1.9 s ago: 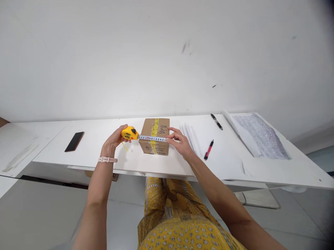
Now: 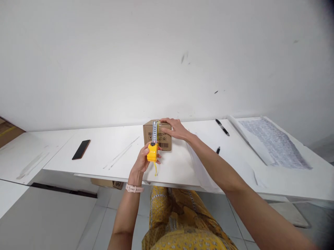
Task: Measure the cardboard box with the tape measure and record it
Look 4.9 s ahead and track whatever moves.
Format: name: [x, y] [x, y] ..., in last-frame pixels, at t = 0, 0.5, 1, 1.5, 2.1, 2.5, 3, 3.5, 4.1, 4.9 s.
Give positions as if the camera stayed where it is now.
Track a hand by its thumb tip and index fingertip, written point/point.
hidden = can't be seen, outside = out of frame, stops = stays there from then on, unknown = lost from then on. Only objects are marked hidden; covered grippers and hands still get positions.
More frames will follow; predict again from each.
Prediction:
yellow tape measure: [153, 152] [155, 151] [158, 150] [161, 158] [159, 158] [158, 159] [153, 195] [201, 196] [216, 141] [202, 149]
red and black pen: [218, 151] [218, 151] [218, 151] [218, 151] [218, 151] [218, 151] [218, 151] [218, 151] [218, 151] [247, 161]
left hand: [150, 150]/[157, 145] [152, 147]/[159, 145] [157, 148]/[161, 144] [160, 158]/[161, 149] [156, 157]/[160, 149] [156, 158]/[159, 150] [148, 198]/[154, 178] [207, 208]/[203, 178] [221, 140]/[214, 133] [208, 173]/[202, 148]
right hand: [162, 129]/[157, 123] [161, 125]/[153, 122] [156, 121]/[156, 124] [158, 116]/[158, 119] [158, 116]/[158, 119] [159, 116]/[158, 119] [171, 140]/[163, 139] [233, 179]/[225, 186] [226, 147]/[225, 146] [236, 157]/[234, 155]

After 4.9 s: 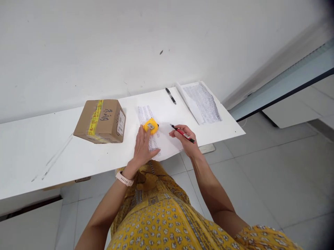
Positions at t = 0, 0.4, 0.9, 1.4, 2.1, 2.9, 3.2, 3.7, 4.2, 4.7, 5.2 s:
red and black pen: [182, 133] [175, 139] [173, 134] [171, 135] [171, 136] [171, 136] [170, 136] [170, 136] [169, 136] [171, 136] [171, 134]
left hand: [158, 149]/[149, 128] [157, 155]/[162, 147] [161, 158]/[164, 148] unknown
right hand: [175, 131]/[174, 129] [161, 133]/[163, 139] [161, 135]/[168, 138] [160, 135]/[167, 139] [161, 135]/[167, 139] [161, 135]/[167, 139] [161, 134]/[168, 139] [162, 135]/[168, 139] [162, 135]/[168, 139] [162, 135]/[168, 139] [175, 128]/[169, 126]

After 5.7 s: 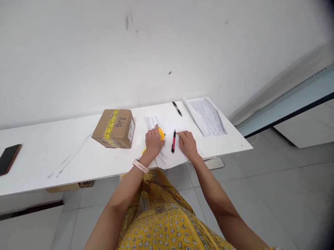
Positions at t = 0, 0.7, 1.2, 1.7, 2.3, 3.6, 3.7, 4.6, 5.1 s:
yellow tape measure: [160, 134] [122, 169] [100, 164] [93, 163] [98, 163] [94, 171] [82, 176] [59, 143] [74, 138]
cardboard box with yellow tape: [114, 128] [114, 128] [114, 128] [114, 128] [114, 128] [114, 128] [114, 128] [114, 128] [111, 139]
left hand: [163, 140]/[159, 125] [121, 175]/[118, 151] [85, 162]/[97, 158] [75, 163]/[92, 149] [87, 163]/[92, 144] [81, 166]/[94, 162] [68, 171]/[85, 162] [57, 133]/[66, 134] [73, 128]/[80, 131]
right hand: [181, 137]/[176, 134] [125, 149]/[131, 149] [118, 109]/[122, 112] [112, 113]/[115, 119] [103, 121]/[108, 123] [110, 111]/[113, 115] [114, 107]/[114, 112] [117, 144]/[117, 142] [115, 142]/[112, 139]

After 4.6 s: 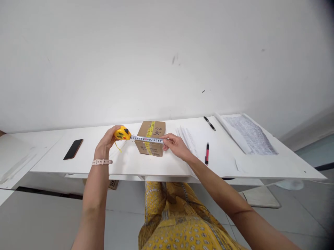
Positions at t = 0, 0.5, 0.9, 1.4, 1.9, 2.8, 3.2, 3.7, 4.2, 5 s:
yellow tape measure: [123, 133] [129, 133] [129, 134] [127, 135] [127, 141] [127, 162] [144, 139] [146, 139] [148, 149] [149, 151]
cardboard box with yellow tape: [150, 138] [150, 139] [150, 139] [150, 139] [150, 139] [150, 132] [150, 127] stops
left hand: [122, 127]/[124, 129] [129, 125]/[130, 129] [128, 127]/[130, 129] [126, 128]/[129, 131] [128, 136]/[133, 134] [120, 158]/[131, 151] [142, 134]/[148, 134] [144, 134]/[150, 134] [150, 150]/[150, 142] [149, 150]/[150, 144]
right hand: [162, 140]/[159, 140] [157, 140]/[154, 138] [158, 141]/[157, 140] [158, 141]/[157, 140] [162, 140]/[164, 143] [153, 132]/[151, 125] [155, 120]/[151, 113] [155, 117]/[148, 113] stops

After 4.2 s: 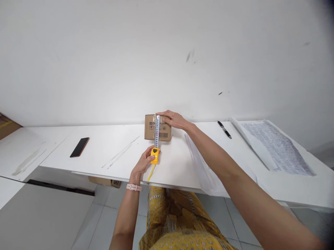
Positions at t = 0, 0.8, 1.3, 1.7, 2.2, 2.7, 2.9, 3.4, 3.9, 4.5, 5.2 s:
yellow tape measure: [154, 155] [155, 157] [146, 182] [180, 216] [190, 170] [188, 147] [185, 148] stops
cardboard box with yellow tape: [158, 128] [158, 129] [157, 136] [159, 132] stops
red and black pen: [223, 171] [223, 171] [223, 171] [223, 171] [223, 171] [240, 159] [265, 149] [246, 160] [238, 160] [234, 160] [235, 159]
left hand: [156, 156]/[156, 147] [155, 156]/[156, 148] [142, 183]/[148, 168] [177, 223]/[180, 197] [197, 179]/[189, 153] [191, 150]/[190, 142] [219, 169]/[221, 167] [217, 184]/[217, 176] [223, 192]/[218, 176] stops
right hand: [163, 118]/[156, 115] [164, 120]/[156, 117] [163, 141]/[155, 135] [210, 159]/[199, 154] [232, 166]/[226, 168] [227, 155]/[221, 152] [242, 155]/[237, 149] [224, 158]/[219, 162] [217, 163]/[226, 169] stops

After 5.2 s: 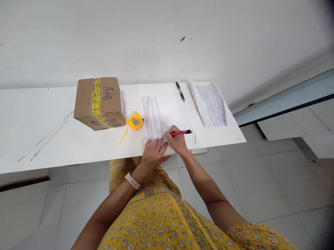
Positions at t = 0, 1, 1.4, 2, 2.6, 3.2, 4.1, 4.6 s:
yellow tape measure: [135, 122] [135, 122] [135, 122] [135, 122] [135, 122] [134, 122] [117, 174] [102, 146]
red and black pen: [180, 133] [179, 133] [180, 133] [180, 133] [180, 133] [171, 131] [169, 153] [169, 153]
left hand: [168, 154]/[167, 144] [169, 154]/[167, 143] [169, 155]/[167, 144] [169, 154]/[167, 144] [169, 154]/[167, 143] [149, 136]/[146, 126] [122, 181]/[115, 154] [71, 148]/[93, 143]
right hand: [166, 133]/[172, 136] [166, 132]/[172, 136] [167, 132]/[173, 136] [168, 132]/[173, 136] [168, 132]/[173, 136] [177, 129]/[169, 123] [118, 126]/[124, 128] [77, 77]/[87, 83]

